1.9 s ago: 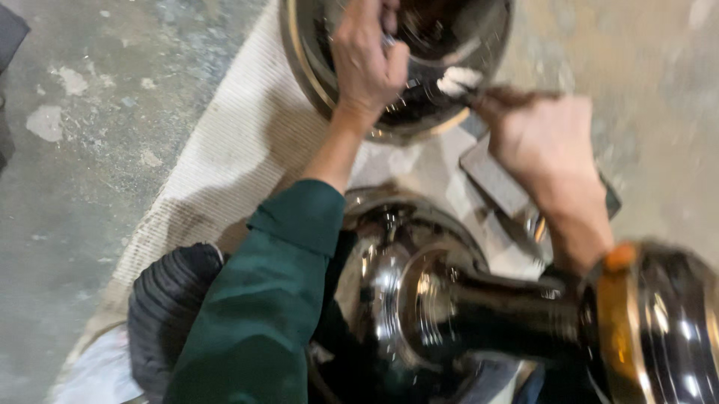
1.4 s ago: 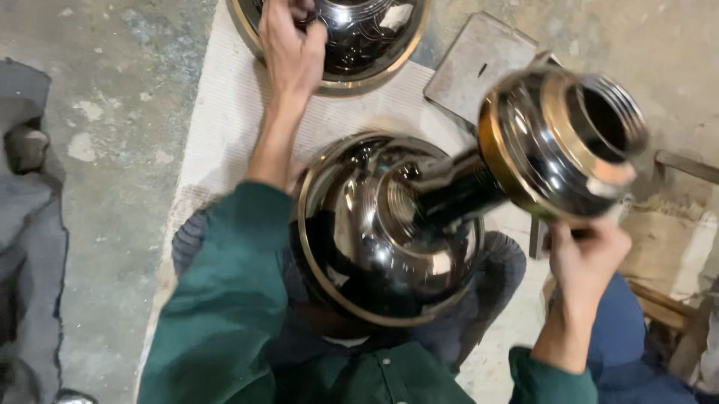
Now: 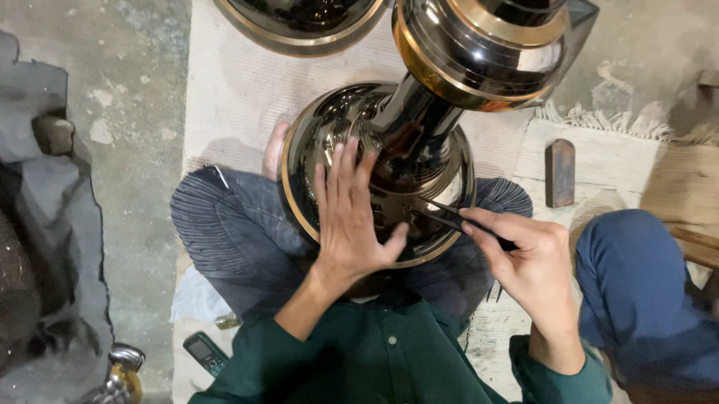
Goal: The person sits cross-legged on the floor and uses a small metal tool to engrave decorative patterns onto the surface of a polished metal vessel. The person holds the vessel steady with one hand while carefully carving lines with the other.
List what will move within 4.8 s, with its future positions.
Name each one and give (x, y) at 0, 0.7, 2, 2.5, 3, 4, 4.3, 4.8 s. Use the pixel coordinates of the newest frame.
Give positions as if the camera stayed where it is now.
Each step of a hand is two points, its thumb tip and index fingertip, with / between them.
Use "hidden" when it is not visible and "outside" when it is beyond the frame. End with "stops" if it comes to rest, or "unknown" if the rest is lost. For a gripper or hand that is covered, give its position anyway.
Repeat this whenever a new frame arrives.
polished black metal vase with gold bands: (407, 140) (406, 138) (404, 134) (404, 123) (407, 133) (404, 131) (403, 129) (408, 133)
small two-pronged metal divider tool: (466, 222) (448, 205) (439, 201) hidden hidden hidden hidden (436, 197)
left hand: (404, 223)/(366, 150) (423, 209)/(364, 147) (419, 205)/(362, 146) (396, 208)/(353, 145) (374, 205)/(330, 147) (368, 204)/(325, 146) (356, 198)/(324, 143) (358, 202)/(327, 144)
right hand: (472, 226)/(468, 209) (461, 218)/(455, 197) (458, 216)/(444, 196) (460, 210)/(429, 183) (447, 208)/(431, 195) (431, 208)/(432, 208) (431, 214)/(427, 208) (453, 214)/(440, 193)

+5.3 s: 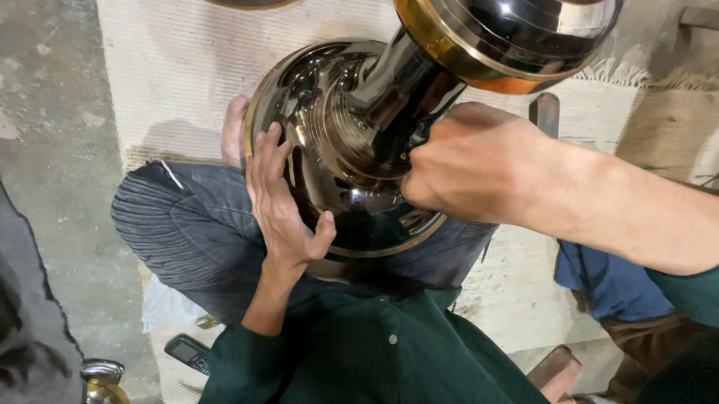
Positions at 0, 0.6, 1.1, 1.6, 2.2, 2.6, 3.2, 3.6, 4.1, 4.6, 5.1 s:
polished black metal vase with gold bands: (393, 118) (392, 116) (397, 110) (393, 107) (384, 96) (389, 78) (393, 79) (388, 98) (387, 92) stops
small two-pronged metal divider tool: hidden hidden hidden hidden (484, 195) (485, 214) (470, 192) (445, 174) (429, 175) (424, 175) (421, 174)
left hand: (330, 203)/(284, 141) (327, 203)/(278, 140) (328, 204)/(278, 139) (325, 200)/(274, 136) (411, 127)/(358, 20) (475, 43)/outside (429, 82)/outside (402, 189)/(340, 126) (403, 174)/(328, 122) stops
right hand: (446, 184)/(458, 187) (455, 185)/(466, 186) (435, 189)/(451, 185) (423, 171)/(449, 173) (481, 213)/(470, 182) (485, 235)/(482, 202) (480, 199)/(479, 184) (461, 179)/(455, 162) (448, 190)/(441, 163) (445, 188)/(431, 162) (445, 190)/(427, 163)

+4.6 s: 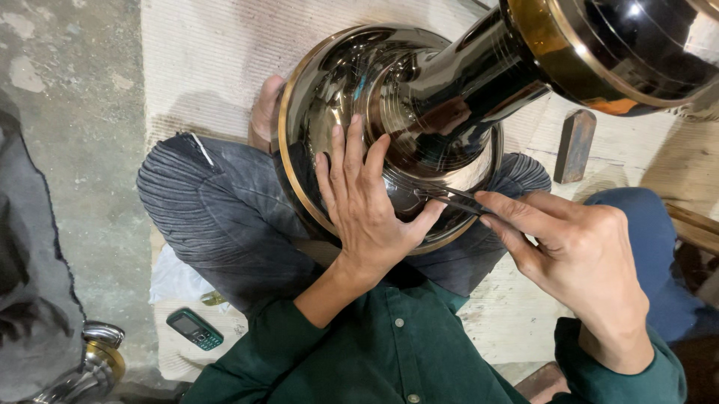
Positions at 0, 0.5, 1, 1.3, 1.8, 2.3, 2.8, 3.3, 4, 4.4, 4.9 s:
polished black metal vase with gold bands: (445, 110) (443, 109) (444, 107) (444, 106) (456, 106) (460, 107) (460, 106) (458, 104) (459, 100) (459, 108) (459, 107)
small two-pronged metal divider tool: (470, 204) (466, 203) (464, 201) (457, 200) hidden hidden hidden hidden (472, 203) (484, 204) (480, 176)
left hand: (439, 197)/(379, 134) (440, 195)/(380, 135) (441, 195)/(380, 134) (440, 198)/(379, 133) (381, 203)/(332, 130) (362, 193)/(323, 125) (358, 191)/(322, 123) stops
right hand: (489, 221)/(480, 193) (490, 223)/(476, 193) (493, 224)/(474, 192) (493, 225)/(469, 189) (482, 218)/(462, 187) (476, 214)/(458, 183) (486, 216)/(478, 206) (473, 217)/(450, 182) (503, 216)/(465, 195) (489, 220)/(488, 192) (501, 194)/(482, 182)

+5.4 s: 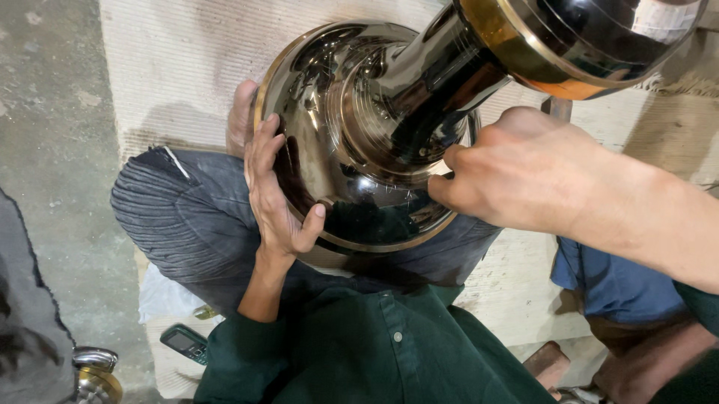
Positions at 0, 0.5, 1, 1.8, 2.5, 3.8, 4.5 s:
polished black metal vase with gold bands: (418, 103) (418, 104) (411, 105) (398, 111) (389, 97) (407, 88) (405, 86)
small two-pronged metal divider tool: (447, 174) hidden hidden hidden (489, 225) (446, 179) (440, 177)
left hand: (320, 199)/(278, 133) (321, 199)/(279, 133) (319, 198)/(276, 134) (321, 187)/(275, 115) (462, 85)/outside (416, 178)/(352, 110) (414, 180)/(351, 108)
right hand: (479, 190)/(434, 173) (482, 188)/(435, 177) (471, 177)/(419, 181) (460, 207)/(447, 187) (491, 241)/(483, 214) (462, 196)/(450, 167) (462, 196)/(447, 167)

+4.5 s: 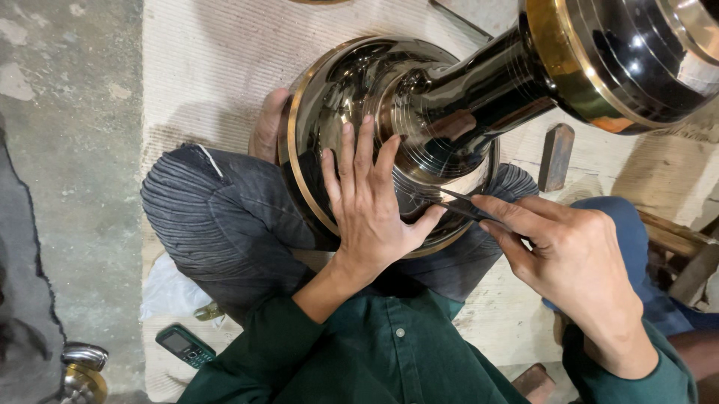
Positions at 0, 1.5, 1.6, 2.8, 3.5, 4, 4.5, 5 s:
small two-pronged metal divider tool: (470, 209) hidden hidden hidden (473, 205) (474, 192) (471, 190) (479, 197)
left hand: (438, 206)/(391, 135) (379, 204)/(337, 127) stops
right hand: (490, 229)/(478, 200) (474, 215)/(452, 182) (470, 212)/(449, 179) (464, 230)/(440, 189) (477, 225)/(474, 194) (499, 200)/(463, 188) (499, 199)/(463, 186) (480, 196)/(461, 180)

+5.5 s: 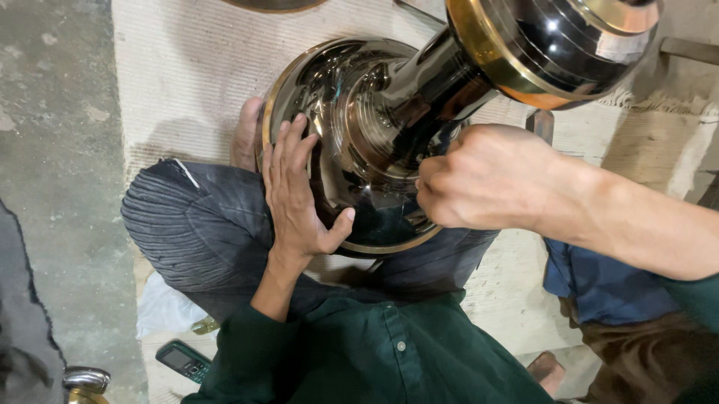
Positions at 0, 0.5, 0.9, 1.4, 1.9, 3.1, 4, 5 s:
polished black metal vase with gold bands: (410, 114) (414, 117) (406, 105) (407, 104) (406, 104) (412, 100) stops
small two-pronged metal divider tool: (464, 191) (472, 197) (480, 176) (477, 177) (466, 176) (461, 173) (461, 179) hidden
left hand: (355, 202)/(310, 134) (355, 210)/(310, 142) (434, 199)/(369, 133) (446, 178)/(375, 122) (444, 179)/(374, 123) (404, 204)/(362, 137) stops
right hand: (455, 184)/(456, 175) (491, 212)/(462, 186) (498, 187)/(504, 176) (495, 188)/(487, 167) (494, 191)/(483, 172) (480, 191)/(465, 171) (490, 204)/(459, 178) (496, 150)/(458, 150)

